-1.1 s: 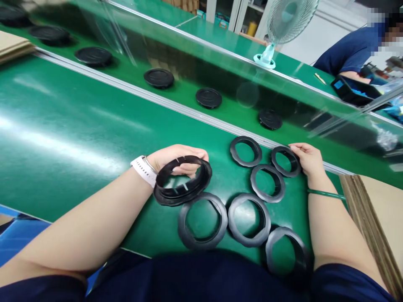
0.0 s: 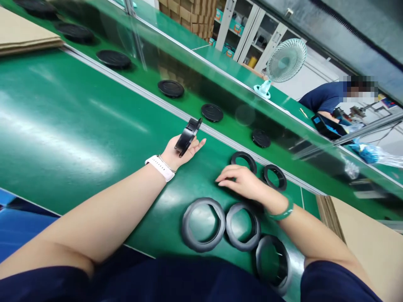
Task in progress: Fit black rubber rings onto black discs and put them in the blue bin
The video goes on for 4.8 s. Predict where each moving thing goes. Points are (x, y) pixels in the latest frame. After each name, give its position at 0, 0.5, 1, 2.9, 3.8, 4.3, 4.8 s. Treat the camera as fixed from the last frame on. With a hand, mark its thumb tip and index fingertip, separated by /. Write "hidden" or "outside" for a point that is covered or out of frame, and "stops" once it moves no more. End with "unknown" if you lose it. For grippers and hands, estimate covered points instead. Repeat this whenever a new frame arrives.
glossy black ring: (188, 137) (189, 132) (190, 127) (206, 152) (204, 148) (218, 147) (219, 148)
black rubber ring: (275, 177) (275, 177) (275, 177) (275, 177) (283, 197) (278, 202) (272, 206)
right hand: (221, 183)/(219, 183) (201, 195)/(203, 184) (236, 118)/(235, 117) (275, 184)/(278, 173) (305, 194)/(291, 188) (312, 203)/(293, 201) (305, 195)/(287, 197)

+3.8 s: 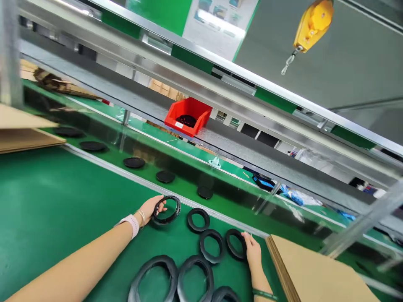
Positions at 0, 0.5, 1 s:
glossy black ring: (166, 210) (179, 207) (179, 206)
black rubber ring: (237, 243) (233, 250) (230, 257)
left hand: (167, 193)/(169, 198) (177, 192)/(177, 200) (178, 192)/(177, 199)
right hand: (247, 232)/(243, 234) (252, 237)/(246, 246) (246, 233)/(241, 243)

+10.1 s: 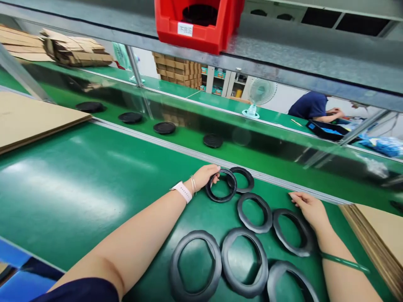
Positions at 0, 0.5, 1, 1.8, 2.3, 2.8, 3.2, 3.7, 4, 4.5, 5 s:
glossy black ring: (221, 185) (223, 181) (223, 176) (218, 196) (217, 199) (217, 200) (223, 193) (228, 193) (229, 189) (232, 190) (230, 183)
left hand: (222, 166)/(220, 176) (220, 164)/(219, 172) (218, 160)/(218, 169) (225, 179)/(227, 182) (228, 183)/(232, 177) (229, 183)/(231, 176) (226, 180)/(232, 173) (226, 182)/(229, 185) (224, 176)/(231, 184) (221, 197)/(229, 189) (220, 185)/(224, 182)

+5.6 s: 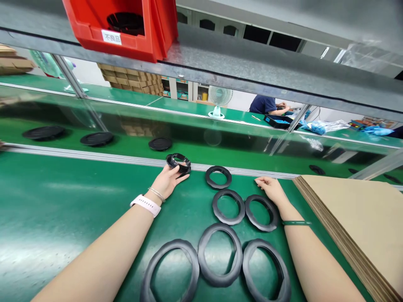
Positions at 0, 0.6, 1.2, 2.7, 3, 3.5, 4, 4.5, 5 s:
glossy black ring: (179, 164) (185, 177) (188, 182) (187, 183) (185, 175) (200, 170) (198, 175) stops
black rubber ring: (218, 177) (218, 177) (218, 177) (218, 177) (218, 177) (218, 177) (218, 177) (237, 183) (241, 188)
black rubber ring: (228, 206) (228, 206) (228, 206) (228, 206) (228, 206) (228, 206) (228, 206) (227, 213) (226, 215)
left hand: (180, 166)/(180, 160) (176, 162)/(182, 171) (184, 165)/(185, 179) (185, 165)/(181, 179) (176, 160)/(179, 173) (193, 172)/(196, 175) (190, 169)/(191, 174) stops
right hand: (256, 179)/(255, 181) (257, 179)/(255, 181) (256, 180)/(255, 181) (256, 180)/(255, 181) (256, 180)/(255, 181) (256, 179)/(255, 181) (252, 180)/(248, 173) (249, 194)/(242, 190) (253, 193)/(248, 193)

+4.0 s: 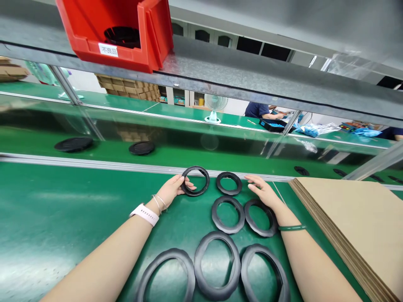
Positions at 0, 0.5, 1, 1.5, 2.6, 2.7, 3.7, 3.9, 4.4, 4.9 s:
black rubber ring: (229, 183) (233, 189) (238, 193) (238, 194) (238, 194) (238, 194) (237, 195) (237, 195) stops
black rubber ring: (228, 215) (225, 219) (224, 221) (222, 222) (222, 222) (222, 222) (220, 222) (220, 222) (214, 223) (214, 223)
left hand: (187, 175)/(188, 180) (187, 175)/(188, 180) (189, 177)/(189, 180) (193, 187)/(192, 181) (194, 193)/(192, 187) stops
right hand: (249, 185)/(245, 177) (246, 199)/(240, 196) (249, 198)/(245, 198) (251, 186)/(248, 183) (249, 192)/(245, 184) (249, 192)/(245, 184) (249, 191)/(245, 185) (249, 190)/(245, 185) (249, 192)/(245, 191) (248, 192)/(245, 189)

